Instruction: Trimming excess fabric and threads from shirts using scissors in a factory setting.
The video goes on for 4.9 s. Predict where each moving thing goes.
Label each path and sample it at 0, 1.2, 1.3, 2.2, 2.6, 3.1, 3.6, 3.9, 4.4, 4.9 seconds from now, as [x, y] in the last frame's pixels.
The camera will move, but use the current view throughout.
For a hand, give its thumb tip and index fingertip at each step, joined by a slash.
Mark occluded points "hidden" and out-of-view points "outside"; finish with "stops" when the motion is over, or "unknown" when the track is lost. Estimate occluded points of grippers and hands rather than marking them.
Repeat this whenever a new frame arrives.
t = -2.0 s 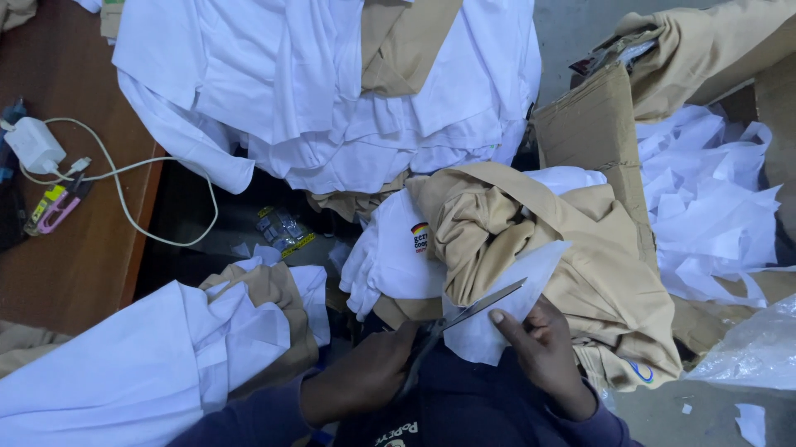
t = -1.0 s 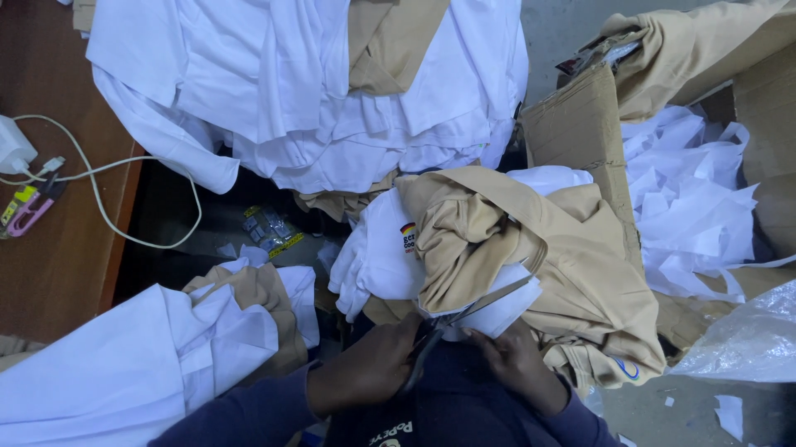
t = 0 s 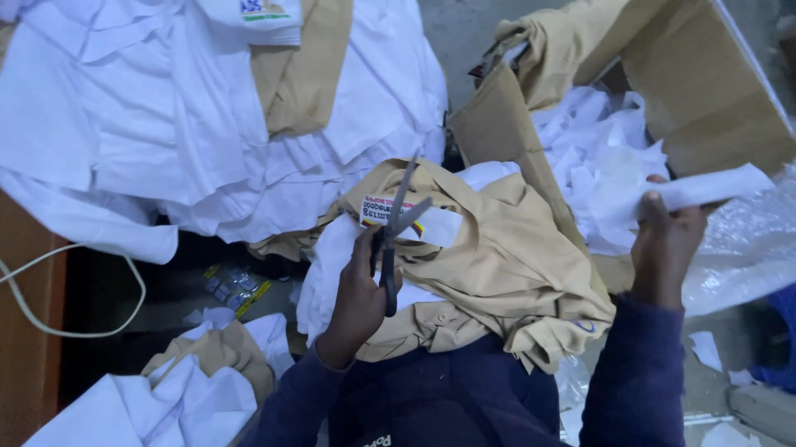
black-handled scissors: [389, 232] [420, 320] [419, 324] [413, 275] [345, 236] [372, 214] [405, 221] [425, 277] [383, 203] [353, 236]
beige shirt with embroidered logos: [491, 261] [459, 238] [454, 240] [466, 242] [462, 250] [472, 246] [471, 251] [467, 250] [471, 249] [483, 248]
small white backing scrap: [438, 227] [462, 214] [461, 211] [437, 267] [621, 170] [621, 187] [622, 204] stops
left hand: [396, 270]/[381, 224] [413, 373]/[418, 353] [410, 382]/[417, 355] [425, 318]/[419, 293] [370, 272]/[359, 244] [407, 238]/[372, 213] [419, 254]/[405, 225] [443, 297]/[432, 263] [405, 250]/[395, 221] [389, 268]/[378, 251]
right hand: [639, 196]/[648, 177] [475, 218]/[469, 228] [473, 213]/[465, 223] [444, 265]/[436, 277] [623, 177]/[606, 193] [465, 259]/[462, 223] [519, 274]/[509, 250] [496, 256]/[492, 259] [502, 228]/[518, 212] [416, 273]/[410, 239]

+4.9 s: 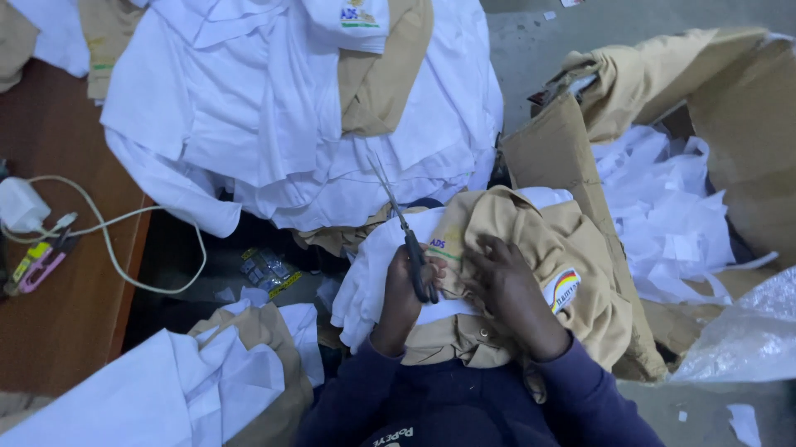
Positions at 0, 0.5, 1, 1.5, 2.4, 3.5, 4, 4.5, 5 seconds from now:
black-handled scissors: [408, 233] [421, 243] [428, 242] [388, 227] [427, 247] [365, 231] [412, 239] [402, 213] [391, 209]
beige shirt with embroidered logos: [535, 267] [539, 273] [534, 274] [538, 279] [548, 278] [545, 286] [565, 286] [566, 280] [563, 271]
left hand: [437, 270]/[429, 252] [451, 281]/[445, 257] [457, 292]/[448, 256] [434, 257]/[425, 239] [469, 282]/[453, 258] [417, 285]/[412, 250] [510, 303]/[494, 259] [507, 276]/[490, 247] [480, 258]/[463, 236]
right hand: [463, 279]/[463, 246] [504, 313]/[505, 308] [462, 298]/[462, 270] [484, 298]/[464, 286] [506, 273]/[480, 287] [470, 315]/[467, 298] [495, 316]/[492, 292] [494, 283]/[479, 268] [474, 306]/[477, 291]

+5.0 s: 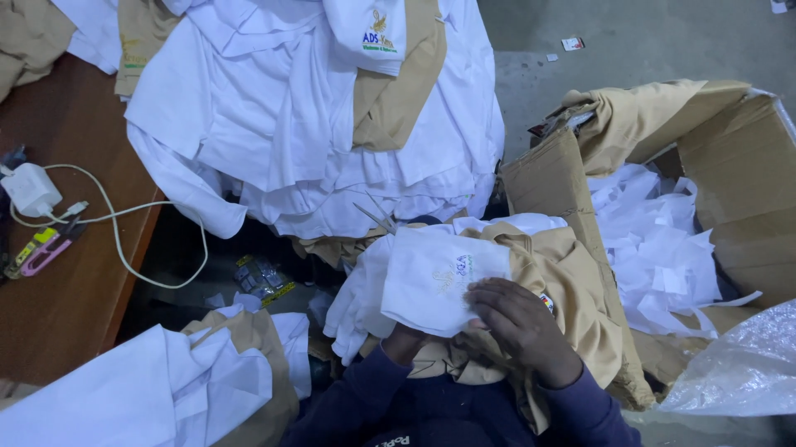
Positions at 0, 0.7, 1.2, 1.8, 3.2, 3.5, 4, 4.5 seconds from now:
black-handled scissors: [389, 226] [450, 288] [409, 259] [441, 282] [401, 215] [456, 334] [444, 350] [449, 324]
beige shirt with embroidered logos: [553, 292] [561, 302] [559, 301] [545, 293] [540, 296] [520, 295] [524, 298] [540, 305]
left hand: [474, 278]/[458, 256] [480, 343]/[466, 292] [455, 334]/[457, 308] [479, 333]/[471, 295] [434, 227]/[408, 196] [455, 361]/[463, 346] [434, 406]/[444, 379] [451, 364]/[448, 319]
right hand: [468, 321]/[472, 307] [497, 304]/[485, 293] [475, 351]/[462, 306] [495, 269]/[514, 300] [493, 292]/[492, 315] [558, 266]/[537, 240] [541, 268]/[516, 258] [500, 293]/[475, 287]

